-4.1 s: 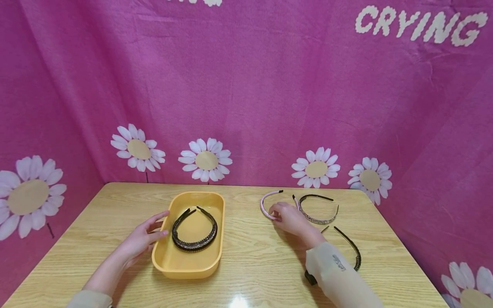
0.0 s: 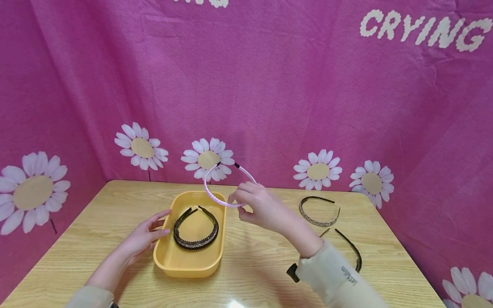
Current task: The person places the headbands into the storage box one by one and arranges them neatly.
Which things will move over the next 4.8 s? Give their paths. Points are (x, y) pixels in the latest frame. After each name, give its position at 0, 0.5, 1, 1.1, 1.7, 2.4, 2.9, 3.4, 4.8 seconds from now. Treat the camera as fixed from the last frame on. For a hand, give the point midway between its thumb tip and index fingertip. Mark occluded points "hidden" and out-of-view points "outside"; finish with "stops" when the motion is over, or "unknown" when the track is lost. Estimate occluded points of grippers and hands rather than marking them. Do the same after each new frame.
pink headband: (225, 204) (206, 219) (196, 227) (195, 228) (192, 232) (192, 239) stops
right hand: (239, 202) (221, 215) (213, 223) (211, 224) (207, 228) (205, 234) (204, 235) (204, 233) (241, 207)

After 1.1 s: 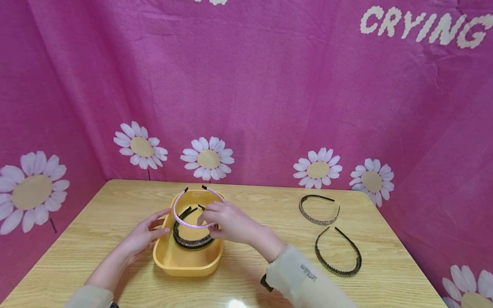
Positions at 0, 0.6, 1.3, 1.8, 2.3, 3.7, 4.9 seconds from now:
pink headband: (195, 227) (192, 231) (191, 238) stops
right hand: (211, 223) (206, 227) (205, 233) (204, 234) (204, 232) (241, 206) (295, 200)

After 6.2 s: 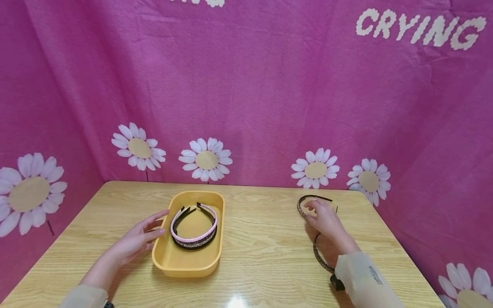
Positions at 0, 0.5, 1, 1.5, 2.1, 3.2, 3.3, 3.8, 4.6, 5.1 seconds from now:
silver glitter headband: (306, 216) (305, 217) (305, 218) (300, 215) (293, 207) hidden hidden (263, 189) (235, 198) (211, 211)
right hand: (306, 208) (307, 213) (307, 214) (302, 212) (303, 208) (297, 192) (294, 192) (281, 191) (247, 198) (227, 208)

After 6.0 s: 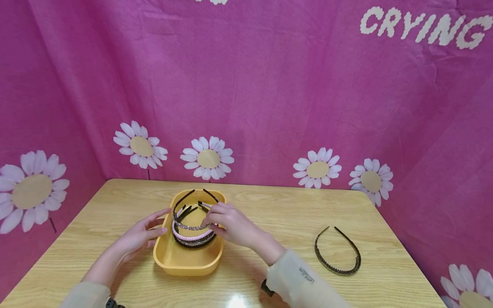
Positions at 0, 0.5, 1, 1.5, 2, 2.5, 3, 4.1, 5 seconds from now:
right hand: (211, 222) (210, 224) (209, 225) (209, 225) (206, 227) (206, 229) (209, 228) (241, 215) (290, 223)

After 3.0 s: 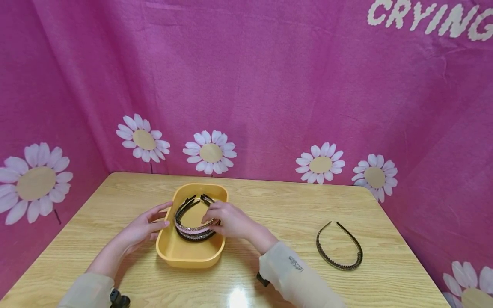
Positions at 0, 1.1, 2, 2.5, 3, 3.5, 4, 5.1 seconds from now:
black toothed headband: (341, 266) (341, 266) (341, 266) (341, 266) (341, 266) (341, 266) (338, 264) (336, 253)
right hand: (211, 222) (243, 210) (292, 219) (315, 228) (330, 245) (342, 258) (343, 262) (342, 252)

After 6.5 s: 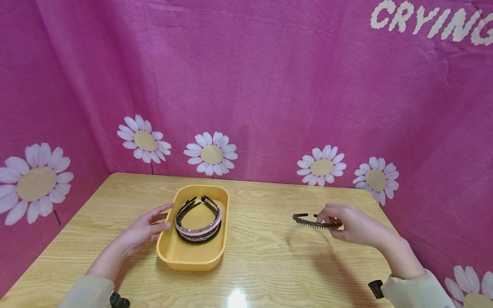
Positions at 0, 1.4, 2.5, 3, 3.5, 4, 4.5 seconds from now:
black toothed headband: (317, 225) (272, 197) (228, 200) (207, 209) (195, 219) (194, 225) (194, 228)
right hand: (324, 222) (284, 197) (243, 199) (222, 205) (210, 214) (207, 219) (206, 223)

